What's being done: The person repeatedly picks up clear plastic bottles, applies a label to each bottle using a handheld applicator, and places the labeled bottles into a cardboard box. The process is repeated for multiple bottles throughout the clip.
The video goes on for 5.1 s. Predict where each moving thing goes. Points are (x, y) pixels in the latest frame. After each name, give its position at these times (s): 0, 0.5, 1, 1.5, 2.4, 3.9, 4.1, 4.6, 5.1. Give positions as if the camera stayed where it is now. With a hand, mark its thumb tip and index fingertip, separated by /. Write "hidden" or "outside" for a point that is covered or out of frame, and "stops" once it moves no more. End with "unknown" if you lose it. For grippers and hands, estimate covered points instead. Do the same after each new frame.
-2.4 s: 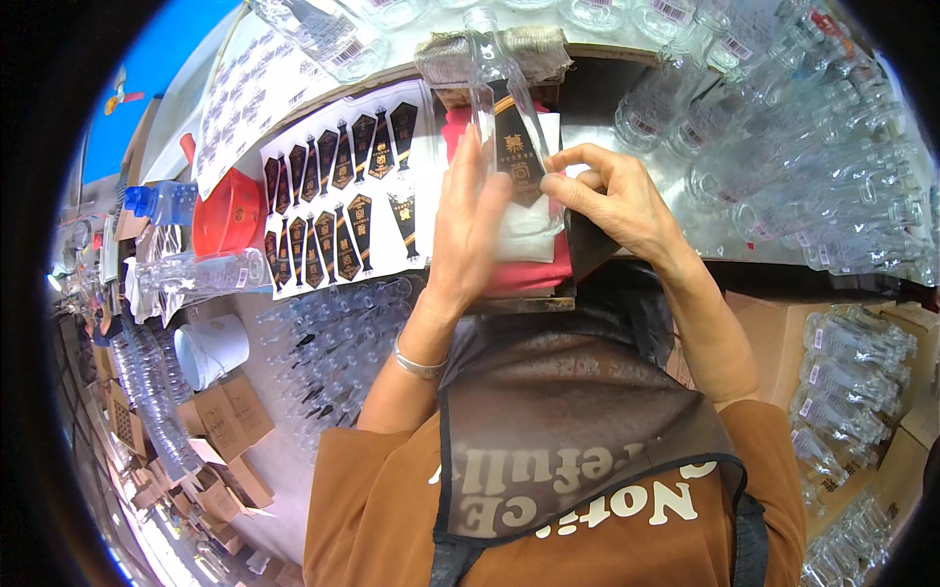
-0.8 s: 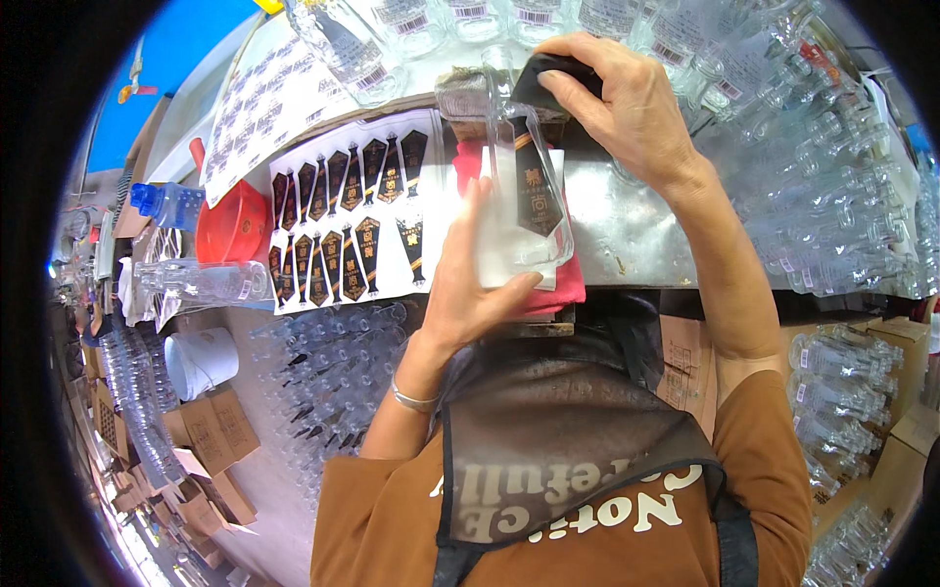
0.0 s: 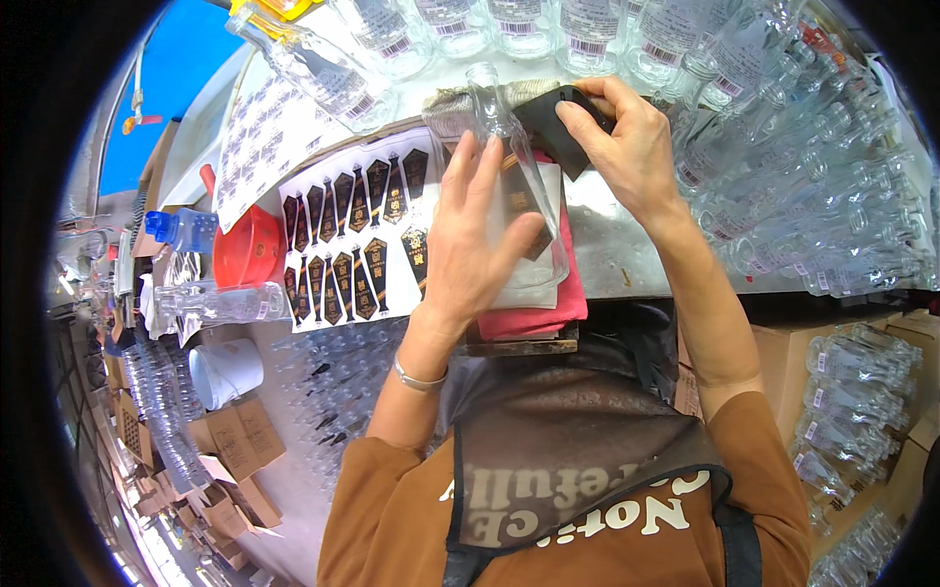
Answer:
black squeegee card: (558, 126) (545, 142) (515, 241) (537, 190) (604, 328) (647, 302) (647, 313) (850, 288) hidden
left hand: (533, 217)/(492, 140) (502, 190)/(467, 129) (531, 304)/(463, 207) (535, 284)/(469, 199) (530, 276)/(486, 211) (310, 159)/(275, 151) (291, 181)/(277, 173) (573, 253)/(590, 240) (513, 213)/(529, 181)
right hand: (561, 106)/(571, 91) (546, 130)/(540, 97) (510, 224)/(490, 206) (538, 184)/(527, 159) (567, 262)/(567, 230) (630, 248)/(631, 229) (632, 261)/(633, 240) (602, 264)/(618, 246) unknown

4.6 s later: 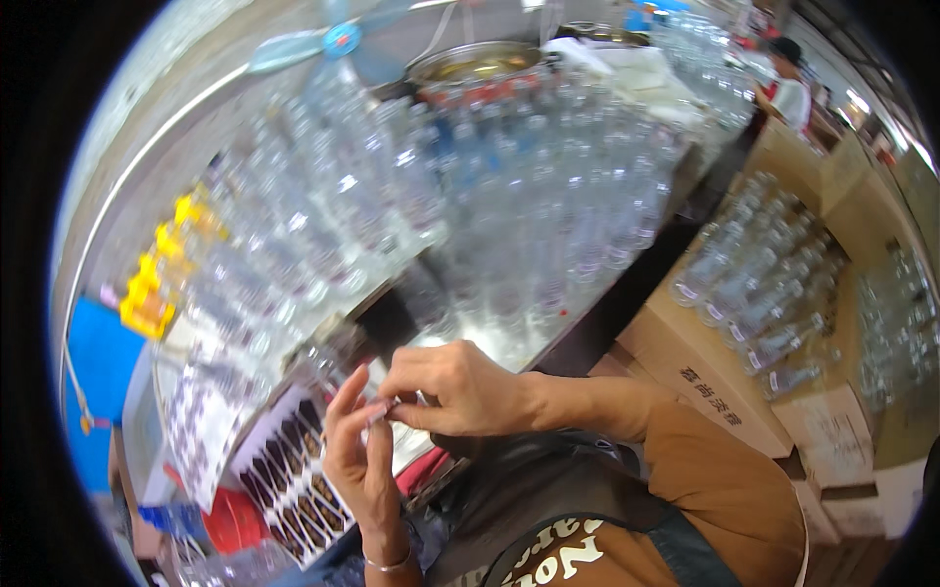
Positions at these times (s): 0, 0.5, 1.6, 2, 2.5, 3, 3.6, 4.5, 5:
clear bottle: (341, 384) (341, 384) (341, 384) (341, 384) (341, 384) (341, 384) (356, 403) stops
black squeegee card: (594, 251) (685, 64) (556, 285) (488, 390) (472, 410) (441, 404) (445, 425) (442, 430) (434, 426)
clear barcode label: hidden hidden hidden (233, 410) (276, 388) (351, 405) (365, 409) stops
left hand: (382, 419)/(385, 406) (349, 418)/(346, 394) (264, 464)/(243, 459) (257, 427)/(239, 414) (316, 419)/(286, 398) (363, 426)/(336, 397) stops
right hand: (396, 415)/(398, 398) (706, 12)/(701, 12) (639, 100)/(621, 87) (431, 337)/(415, 340) (415, 378)/(404, 384) (380, 376)/(376, 366) (380, 408)/(374, 386) (377, 412)/(374, 385) (383, 407)/(368, 378)

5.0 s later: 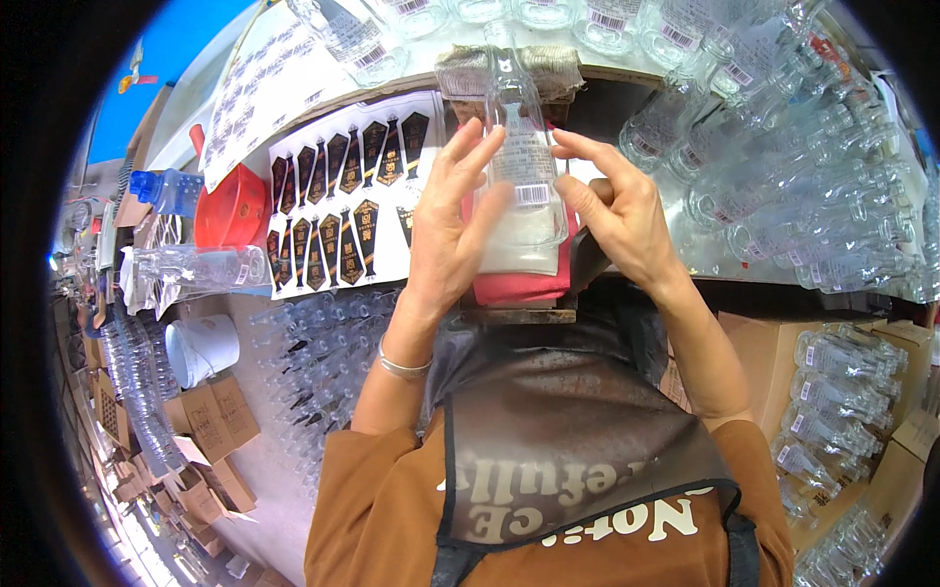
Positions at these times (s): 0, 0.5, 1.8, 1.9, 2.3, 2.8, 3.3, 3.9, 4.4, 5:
clear bottle: (523, 154) (520, 154) (523, 155) (522, 158) (529, 163) (525, 163) (520, 160) (515, 163) (523, 144) (521, 177)
black squeegee card: (589, 252) (584, 260) (537, 67) (509, 159) (511, 152) (514, 143) (543, 151) (582, 98) (526, 184) (635, 199)
clear barcode label: (526, 166) (523, 166) (526, 169) (528, 182) (528, 181) (528, 181) (515, 176) (514, 169) (516, 177) (519, 187)
left hand: (507, 191)/(499, 131) (514, 191)/(499, 133) (528, 218)/(465, 133) (532, 251)/(460, 149) (547, 247)/(442, 156) (524, 255)/(434, 164) (517, 245)/(489, 150) (515, 246)/(478, 155) (510, 249)/(439, 160) (519, 129)/(493, 97)
right hand: (556, 185)/(558, 142) (552, 190)/(542, 140) (548, 93)/(520, 64) (545, 176)/(520, 167) (518, 155)/(499, 134) (534, 140)/(530, 116) (582, 185)/(570, 156) (583, 107)/(578, 74) (538, 186)/(519, 171) (632, 160)/(601, 145)

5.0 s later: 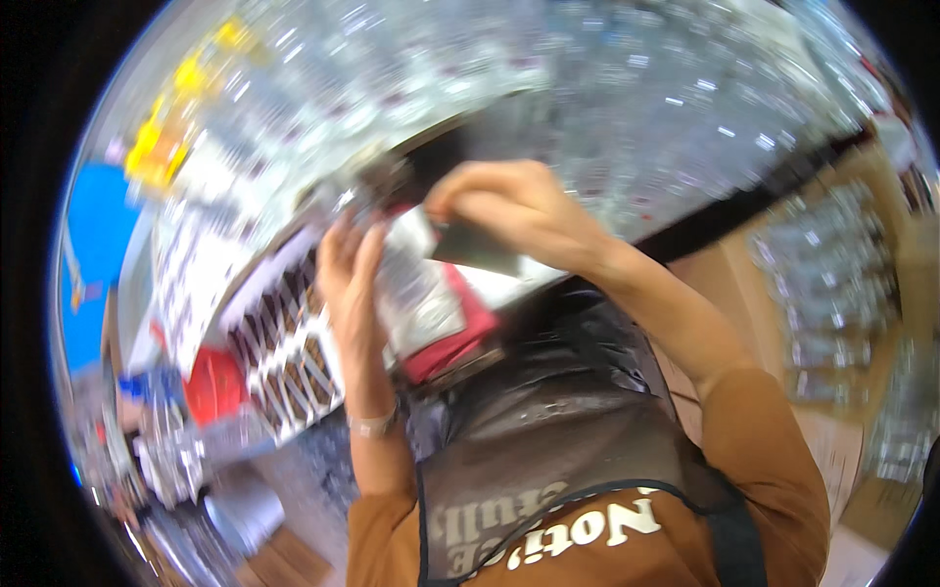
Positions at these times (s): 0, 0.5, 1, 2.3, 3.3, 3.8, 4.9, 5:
clear bottle: (399, 271) (679, 359) (928, 384) hidden hidden hidden hidden hidden
clear bottle: hidden hidden hidden (843, 335) (838, 315) outside (382, 256) (385, 253)
black squeegee card: (476, 245) (714, 342) hidden (863, 373) (863, 333) hidden (493, 331) (496, 334)
clear barcode label: (404, 279) (746, 337) (921, 377) hidden hidden hidden hidden hidden
left hand: (375, 236)/(350, 216) (543, 351)/(456, 222) (613, 312)/(593, 220) (578, 289)/(574, 232) (560, 289)/(561, 241) (551, 305)/(555, 248) (387, 306)/(354, 270) (397, 302)/(363, 266)
right hand: (450, 217)/(428, 218) (683, 342)/(692, 288) unknown

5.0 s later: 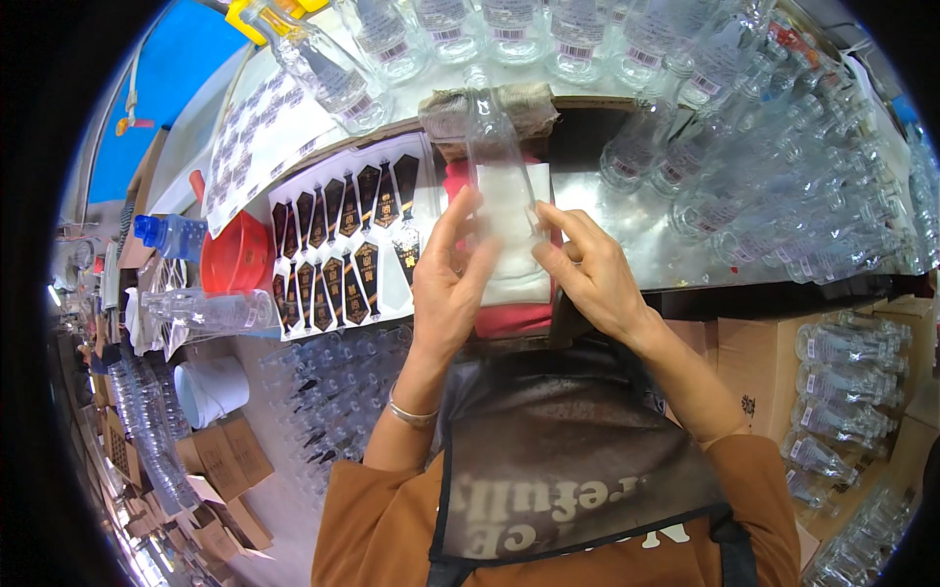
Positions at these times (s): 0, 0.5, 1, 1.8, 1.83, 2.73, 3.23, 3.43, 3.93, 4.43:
black squeegee card: (576, 314) (612, 310) (607, 319) (567, 208) (565, 196) (585, 286) (587, 299) (589, 300) (590, 295) (601, 226)
black tie-shaped label: (367, 270) (367, 270) (363, 280) (518, 212) (519, 211) (510, 211) (507, 194) stops
left hand: (494, 241)/(470, 191) (419, 281)/(389, 250) (331, 289)/(372, 270) (517, 219)/(452, 154) (516, 218)/(453, 152) (490, 188)/(468, 132) (499, 224)/(473, 175) stops
right hand: (535, 248)/(542, 209) (596, 240)/(589, 210) (586, 256)/(576, 232) (509, 150)/(517, 145) (510, 142)/(519, 139) (530, 215)/(536, 178) (532, 226)/(534, 190) (532, 226)/(534, 190) (542, 210)/(531, 194) (612, 194)/(598, 187)

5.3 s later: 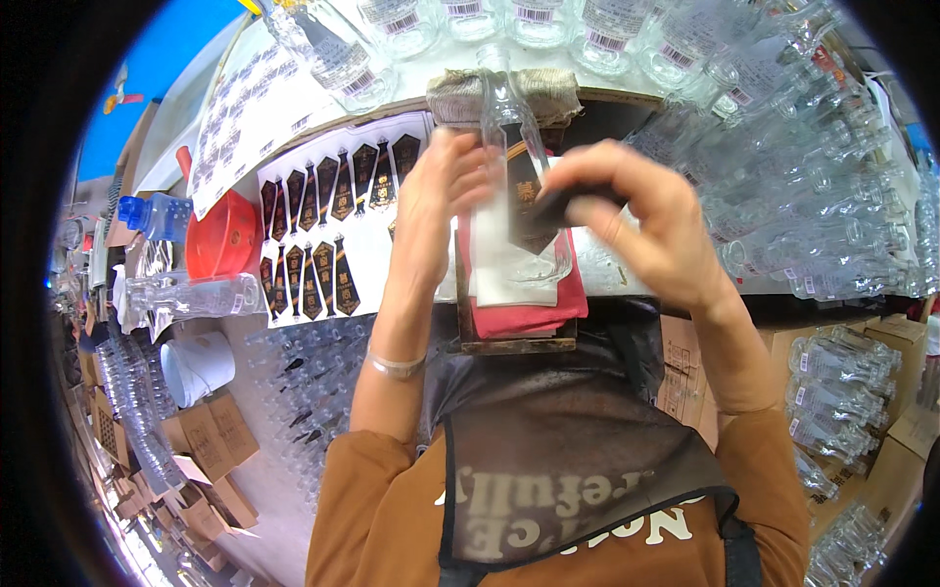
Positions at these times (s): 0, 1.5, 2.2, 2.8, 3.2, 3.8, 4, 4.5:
black squeegee card: (561, 210) (589, 219) (601, 199) (544, 140) (517, 236) (549, 136) (567, 211) (509, 206)
black tie-shaped label: (526, 191) (522, 205) (522, 203) (525, 203) (523, 167) (524, 197) (525, 195) (523, 219)
left hand: (443, 132)/(468, 142) (479, 116)/(518, 134) (490, 107)/(506, 124) (457, 104)/(514, 124) (443, 108)/(499, 135) (468, 127)/(505, 128) (456, 178)/(448, 145) (527, 280)/(452, 183)
right hand: (578, 216)/(553, 188) (559, 148)/(511, 104) (622, 137)/(588, 142) (558, 151)/(538, 124) (533, 226)/(501, 206) (578, 153)/(554, 128) (602, 201)/(575, 188) (519, 193)/(492, 170)

